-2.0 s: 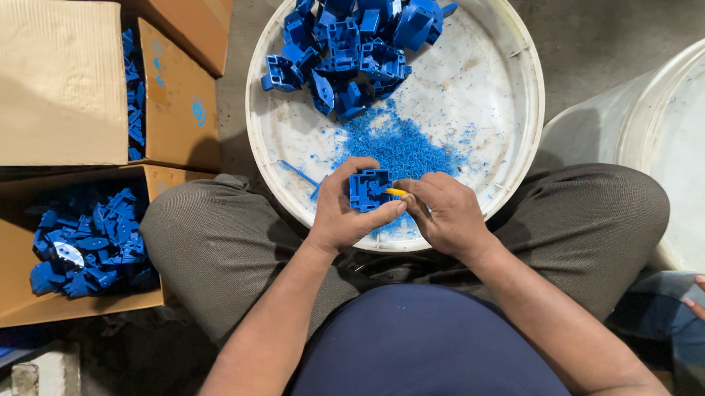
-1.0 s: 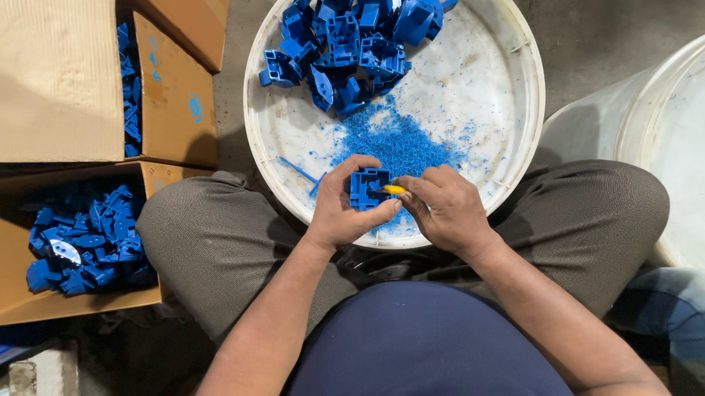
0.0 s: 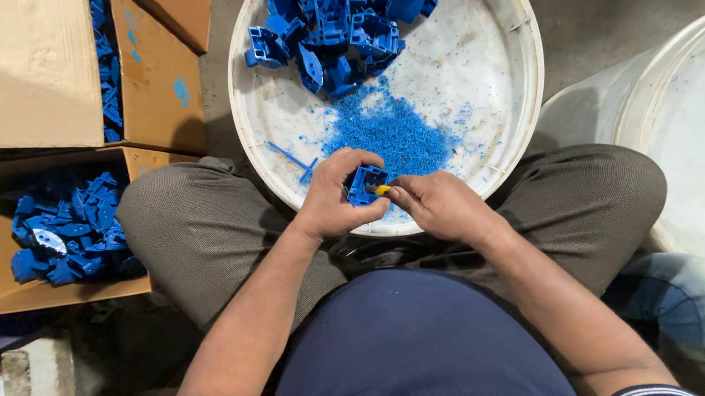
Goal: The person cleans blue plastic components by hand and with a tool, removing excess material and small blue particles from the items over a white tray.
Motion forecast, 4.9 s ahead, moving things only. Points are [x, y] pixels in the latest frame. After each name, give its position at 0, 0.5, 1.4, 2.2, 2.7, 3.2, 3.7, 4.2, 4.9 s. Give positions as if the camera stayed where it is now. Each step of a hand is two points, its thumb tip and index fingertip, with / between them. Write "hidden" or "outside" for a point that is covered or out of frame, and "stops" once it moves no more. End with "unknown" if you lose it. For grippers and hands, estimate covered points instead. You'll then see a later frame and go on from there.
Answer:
yellow utility knife: [382, 190] [388, 190] [382, 183] [374, 178] [421, 173] [444, 166] [444, 162] [412, 190] [405, 201]
blue plastic housing: [367, 185] [363, 184] [366, 178] [311, 168] [363, 228] [396, 202] [394, 191] [393, 196] [393, 202]
left hand: [382, 201]/[378, 167] [382, 204]/[378, 167] [391, 204]/[381, 166] [354, 211]/[359, 177] [372, 232]/[378, 196] [402, 228]/[390, 181] [409, 216]/[392, 167] [398, 217]/[395, 169] [395, 222]/[401, 175]
right hand: [390, 194]/[393, 194] [396, 198]/[393, 182] [393, 191]/[394, 176] [380, 197]/[375, 180] [426, 191]/[420, 183] [429, 199]/[416, 170] [423, 182]/[418, 161] [422, 193]/[425, 194] [411, 202]/[432, 208]

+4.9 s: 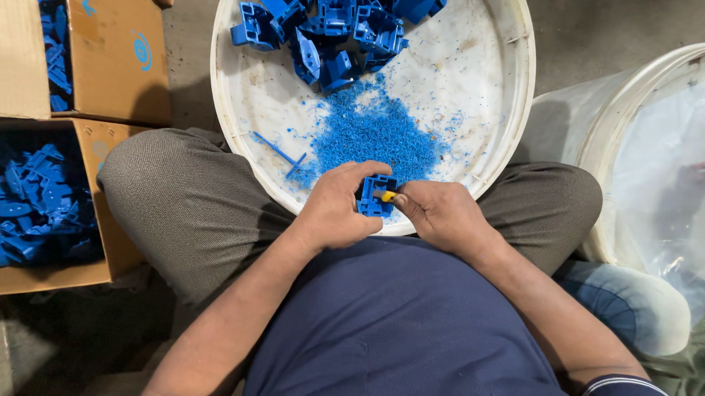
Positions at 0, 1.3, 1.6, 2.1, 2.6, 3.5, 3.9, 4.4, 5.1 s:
yellow utility knife: [388, 196] [389, 199] [390, 205] [407, 180] [400, 171] [395, 177] [393, 179] [394, 180] [405, 180]
blue plastic housing: [377, 196] [378, 199] [378, 200] [374, 178] [359, 169] [356, 175] [355, 177] [359, 179] [354, 169]
left hand: [376, 216]/[389, 170] [371, 218]/[393, 178] [374, 223]/[393, 181] [369, 193]/[371, 147] [355, 158]/[357, 134] [348, 144]/[353, 152] [348, 146]/[352, 156] [352, 147]/[352, 158] [353, 163]/[347, 146]
right hand: [394, 197]/[412, 206] [395, 204]/[411, 205] [396, 210]/[412, 210] [393, 202]/[395, 175] [389, 179]/[385, 179] [369, 193]/[391, 177] [370, 191]/[400, 185] [368, 192]/[402, 186] [373, 202]/[400, 192]

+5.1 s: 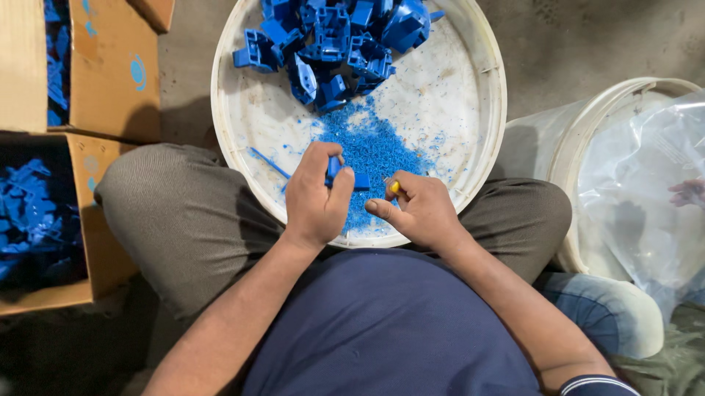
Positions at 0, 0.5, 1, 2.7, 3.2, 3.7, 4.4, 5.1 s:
yellow utility knife: [394, 188] [386, 195] [401, 189] [436, 54] [371, 194] [382, 181] [397, 164] [410, 168]
blue plastic housing: [346, 176] [368, 192] [352, 188] hidden hidden hidden hidden hidden
blue plastic housing: [405, 26] [405, 26] [405, 26] [432, 66] [377, 174] [351, 186] [372, 173] [378, 172]
left hand: [346, 170]/[341, 154] [365, 186]/[369, 170] [353, 173]/[360, 168] [303, 195]/[294, 177] unknown
right hand: [364, 208]/[390, 200] [363, 209]/[395, 209] [371, 210]/[396, 199] [420, 56]/[431, 52] [368, 207]/[366, 192] [370, 199]/[366, 181] [373, 208]/[393, 165] [378, 206]/[398, 169]

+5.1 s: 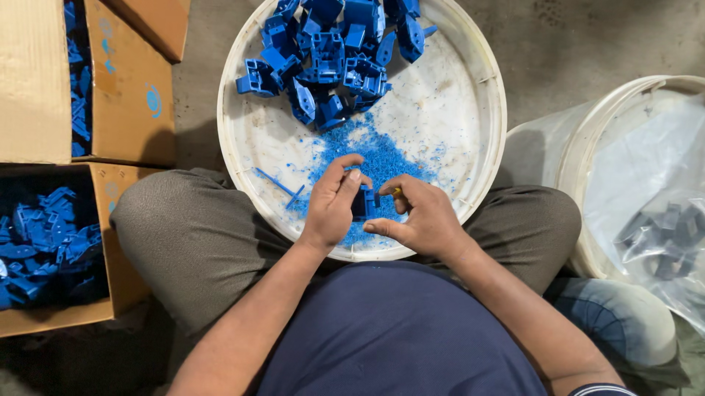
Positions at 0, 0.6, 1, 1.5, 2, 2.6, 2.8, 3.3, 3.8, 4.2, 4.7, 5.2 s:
yellow utility knife: [395, 192] [386, 199] [386, 198] [379, 200] [383, 205] [380, 206] [382, 206] [381, 205] [381, 211] [380, 209] [382, 210] [381, 215]
right hand: [366, 232]/[385, 194] [358, 238]/[384, 205] [357, 239]/[385, 204] [355, 234]/[383, 208] [353, 234]/[382, 213] [350, 232]/[383, 213] [350, 233]/[379, 211] [351, 229]/[380, 209] [352, 230]/[382, 215] [353, 229]/[383, 213] [353, 229]/[386, 214] [353, 229]/[391, 223]

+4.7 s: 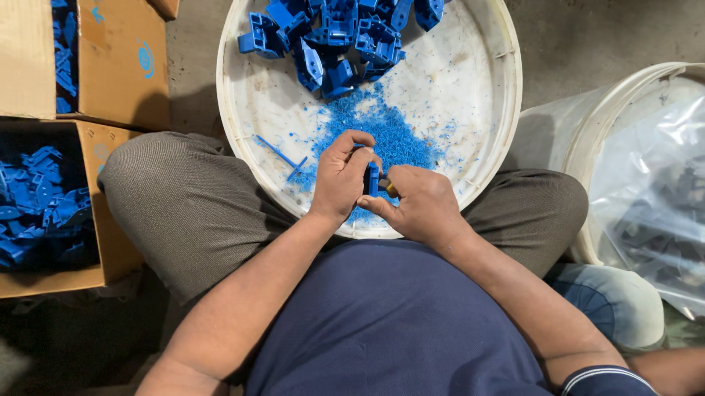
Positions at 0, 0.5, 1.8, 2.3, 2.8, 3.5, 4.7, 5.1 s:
yellow utility knife: [390, 188] [388, 193] [406, 165] [401, 165] [399, 170] [393, 180] [397, 169] [393, 173]
blue plastic housing: [371, 178] [370, 178] [374, 173] [377, 170] [376, 172] [375, 168] [375, 159] [371, 162]
left hand: [368, 150]/[375, 145] [368, 150]/[374, 146] [366, 141]/[372, 155] [369, 140]/[376, 155] [370, 141]/[375, 160] [367, 139]/[373, 149] [367, 167]/[366, 166] [369, 158]/[370, 158]
right hand: [358, 206]/[393, 193] [359, 206]/[398, 203] [367, 204]/[404, 167] [365, 205]/[402, 168] [361, 209]/[400, 175] [371, 188]/[401, 197] [370, 182]/[401, 180] [369, 184]/[402, 189]

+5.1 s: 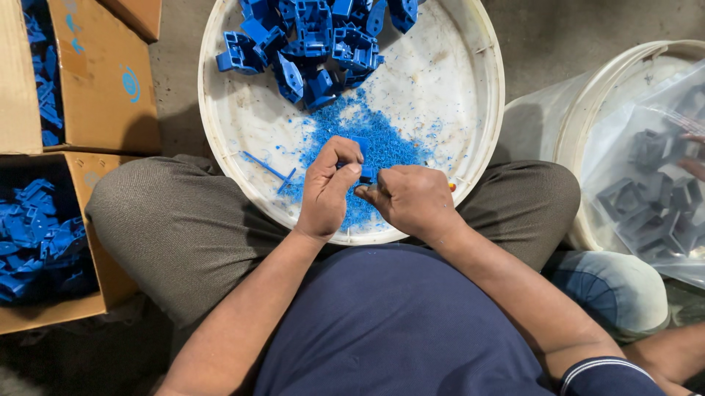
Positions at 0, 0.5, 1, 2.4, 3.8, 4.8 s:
yellow utility knife: [380, 181] [360, 188] [363, 185] [380, 168] [374, 183] [372, 191]
left hand: [354, 169]/[355, 170] [341, 138]/[340, 163] [345, 138]/[336, 167] [353, 143]/[348, 155] [361, 145]/[353, 164] [353, 137]/[351, 160]
right hand: [357, 195]/[391, 197] [367, 188]/[363, 183] [361, 192]/[363, 186] [375, 177]/[372, 163] [348, 214]/[377, 185] [347, 211]/[380, 197]

